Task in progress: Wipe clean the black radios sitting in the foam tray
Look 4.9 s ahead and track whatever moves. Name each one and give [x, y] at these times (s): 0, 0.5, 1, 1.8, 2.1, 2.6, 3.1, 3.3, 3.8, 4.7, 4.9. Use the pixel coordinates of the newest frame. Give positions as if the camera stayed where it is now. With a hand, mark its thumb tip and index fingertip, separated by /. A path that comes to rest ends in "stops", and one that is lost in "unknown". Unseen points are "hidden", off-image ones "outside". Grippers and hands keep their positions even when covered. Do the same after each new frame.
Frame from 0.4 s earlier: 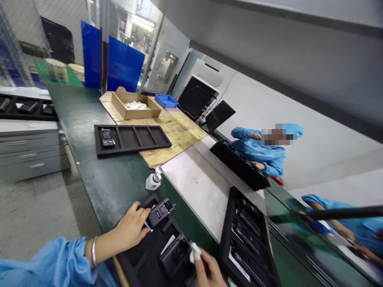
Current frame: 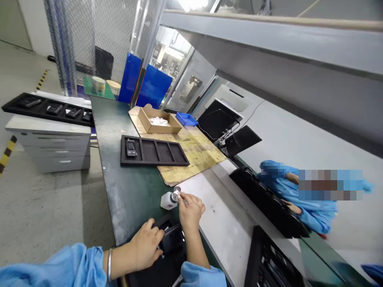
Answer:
small folded white wipe: [179, 194] [174, 194] [173, 194] [180, 195] [197, 237] [186, 232] [182, 224] [187, 232] [188, 238] [182, 221] [185, 230]
left hand: [161, 252]/[164, 235] [163, 258]/[161, 235] [162, 240]/[159, 237] [160, 250]/[167, 235] [162, 272]/[175, 251] [163, 260]/[176, 251] [162, 259]/[175, 252] [162, 257]/[175, 250] [161, 254]/[175, 251] stops
right hand: [180, 194]/[178, 194] [176, 196]/[174, 195] [176, 195]/[174, 195] [184, 196]/[182, 196] [201, 241]/[198, 238] [189, 230]/[186, 228] [188, 229]/[184, 227] [191, 232]/[187, 230] [194, 241]/[188, 239] [189, 224]/[184, 224] [188, 230]/[184, 229]

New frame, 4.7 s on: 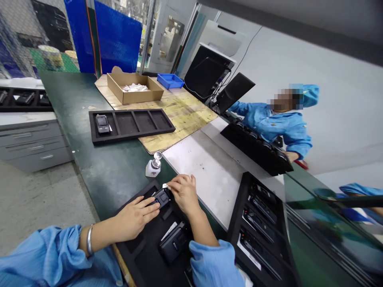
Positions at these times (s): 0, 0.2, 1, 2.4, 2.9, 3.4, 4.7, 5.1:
small folded white wipe: [165, 187] [168, 194] [153, 207] [152, 209] [180, 236] [170, 252] [176, 252] [194, 262]
left hand: [146, 219]/[161, 213] [146, 219]/[161, 213] [145, 227]/[155, 217] [142, 229]/[153, 220] [141, 230]/[151, 225] [159, 286]/[170, 266] outside/[167, 271] [157, 282]/[170, 271]
right hand: [172, 188]/[167, 188] [172, 193]/[167, 193] [159, 208]/[157, 205] [158, 207]/[154, 205] [180, 241]/[178, 238] [178, 254]/[174, 246] [181, 252]/[177, 246] [202, 269]/[195, 261]

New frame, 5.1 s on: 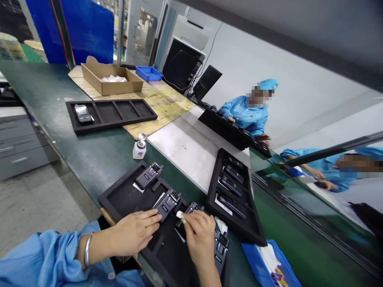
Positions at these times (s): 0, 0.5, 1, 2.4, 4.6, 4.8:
small folded white wipe: [180, 215] [177, 202] [171, 191] [180, 203] [192, 195] [209, 208]
left hand: [152, 237]/[162, 227] [150, 236]/[168, 222] [150, 234]/[169, 223] [150, 232]/[169, 223] [165, 236]/[190, 234] [168, 242]/[196, 238]
right hand: [186, 218]/[181, 214] [182, 198]/[175, 198] [180, 195]/[172, 196] [188, 201]/[179, 204] [196, 205]/[194, 200] [214, 214]/[208, 210]

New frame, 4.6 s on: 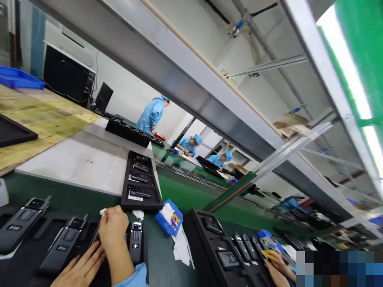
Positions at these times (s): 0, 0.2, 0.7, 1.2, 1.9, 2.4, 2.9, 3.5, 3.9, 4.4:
small folded white wipe: [103, 212] [120, 214] [118, 217] [122, 225] [101, 243] [98, 236] [134, 243] [132, 259] [135, 227] [147, 223]
left hand: outside/[107, 255] outside/[111, 255] outside/[109, 258] outside/[105, 263] outside/[98, 273] outside/[96, 276] outside/[97, 277] outside/[96, 279] outside/[140, 276] outside/[138, 276]
right hand: [109, 219]/[106, 216] [125, 217]/[121, 216] [121, 219]/[119, 219] [125, 229]/[123, 228] [107, 243]/[101, 243] [106, 243]/[98, 244] [138, 240]/[132, 240] [139, 254]/[132, 255] [142, 228]/[138, 227] [148, 225]/[147, 225]

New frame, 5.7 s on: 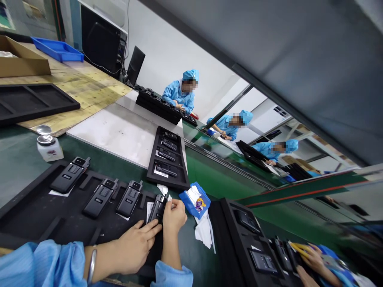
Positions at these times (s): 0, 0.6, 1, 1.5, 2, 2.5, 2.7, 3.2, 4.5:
small folded white wipe: [169, 199] [172, 196] [174, 201] [176, 208] [179, 215] stops
crumpled white wipe: [162, 189] [162, 189] [161, 189] [175, 200] [133, 212] [121, 226] [122, 240] outside outside
left hand: [148, 252]/[156, 239] [142, 252]/[156, 239] [141, 252]/[157, 240] [147, 239]/[157, 235] [133, 212]/[134, 216] [111, 229]/[123, 226] [104, 242]/[118, 241] outside outside
right hand: [171, 203]/[171, 203] [175, 195]/[174, 193] [165, 192]/[165, 190] [179, 203]/[175, 205] [134, 227]/[134, 219] [129, 225]/[130, 220] [135, 233]/[139, 231] outside outside

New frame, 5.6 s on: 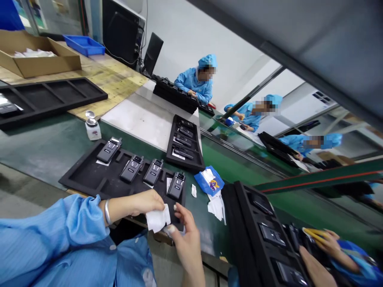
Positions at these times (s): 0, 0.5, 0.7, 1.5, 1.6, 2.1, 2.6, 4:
crumpled white wipe: [158, 218] [155, 210] [152, 200] [131, 193] [127, 189] [114, 175] [116, 167] [93, 125]
left hand: [164, 210]/[162, 215] [154, 208]/[152, 208] [152, 199]/[151, 198] [133, 187]/[130, 188] [129, 183]/[129, 181] [113, 166]/[116, 164] [105, 167]/[111, 160] [100, 172]/[107, 169]
right hand: [168, 223]/[176, 205] [166, 204]/[161, 204] [157, 203]/[155, 198] [134, 190]/[135, 188] [130, 190]/[129, 185] [117, 178]/[116, 174] [119, 166]/[118, 164] [95, 124]/[96, 128]

